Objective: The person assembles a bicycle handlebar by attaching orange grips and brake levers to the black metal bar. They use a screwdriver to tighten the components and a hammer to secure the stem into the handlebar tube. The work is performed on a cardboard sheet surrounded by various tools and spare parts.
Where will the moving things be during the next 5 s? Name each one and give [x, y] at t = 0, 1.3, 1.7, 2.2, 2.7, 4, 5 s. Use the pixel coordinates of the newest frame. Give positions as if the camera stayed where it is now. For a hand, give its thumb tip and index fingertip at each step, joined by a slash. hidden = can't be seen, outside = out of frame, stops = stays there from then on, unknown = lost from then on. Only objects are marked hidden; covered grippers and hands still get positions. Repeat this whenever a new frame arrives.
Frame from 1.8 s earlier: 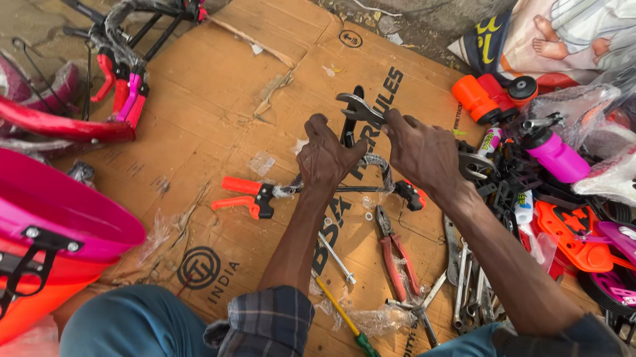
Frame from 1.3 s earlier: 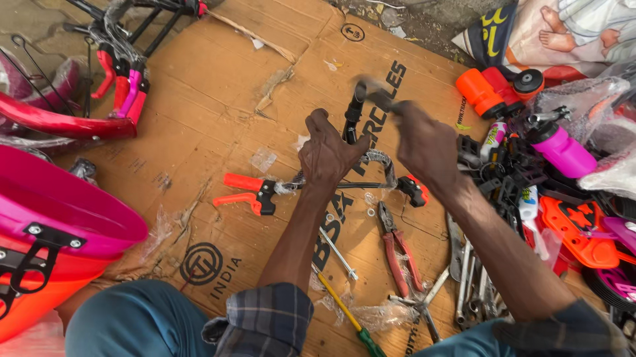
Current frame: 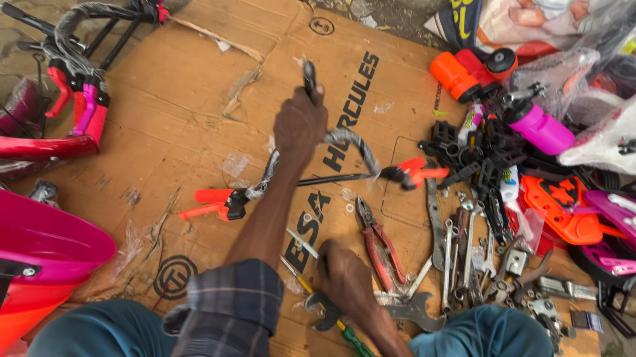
black handlebar with orange grips and brake levers: [320, 167] [388, 179] [373, 203] [359, 212] [359, 213] [360, 212] [361, 220]
left hand: [320, 84]/[306, 99] [363, 133]/[364, 151] [369, 143]/[358, 157] [337, 104]/[343, 106] [360, 98]/[370, 105] [359, 102]/[373, 106] [371, 118]/[377, 124]
right hand: [320, 255]/[327, 252] [375, 171]/[376, 165] [366, 180]/[363, 176] [361, 189]/[357, 177] [359, 189]/[354, 180] [356, 190]/[348, 193] [368, 198]/[348, 200]

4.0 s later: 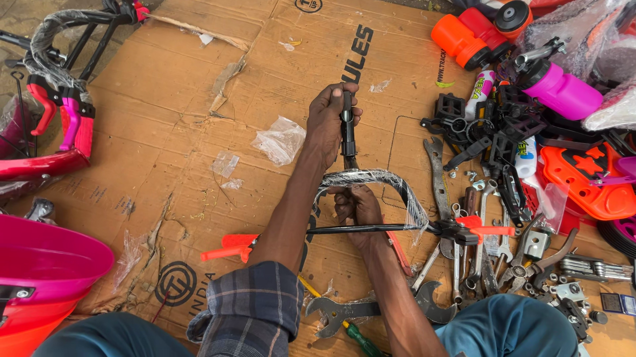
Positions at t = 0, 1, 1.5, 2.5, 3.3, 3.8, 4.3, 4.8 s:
black handlebar with orange grips and brake levers: [354, 206] [356, 214] [350, 213] [341, 211] stops
left hand: [340, 87]/[357, 89] [357, 103]/[365, 108] [350, 100]/[358, 103] [345, 103]/[344, 109] [343, 103]/[341, 107] [342, 104]/[332, 107] stops
right hand: [350, 181]/[342, 185] [362, 190]/[342, 193] [356, 188]/[333, 193] [350, 185]/[329, 192] [356, 188]/[334, 193] [350, 188]/[329, 195] stops

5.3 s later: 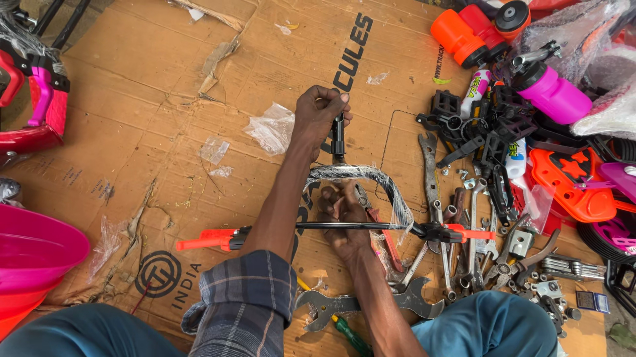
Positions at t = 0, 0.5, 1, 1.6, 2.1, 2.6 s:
black handlebar with orange grips and brake levers: [339, 203] [341, 191] [323, 149] [110, 6] [150, 25] [150, 25]
left hand: [347, 94]/[338, 99] [351, 139]/[330, 113] [301, 126]/[310, 105] [38, 17]/outside [228, 228]/[238, 203] [225, 226]/[227, 212]
right hand: [355, 181]/[334, 183] [334, 196]/[318, 195] [317, 233]/[308, 237] [313, 228]/[306, 233] [350, 281]/[342, 266] [566, 317]/[569, 301]

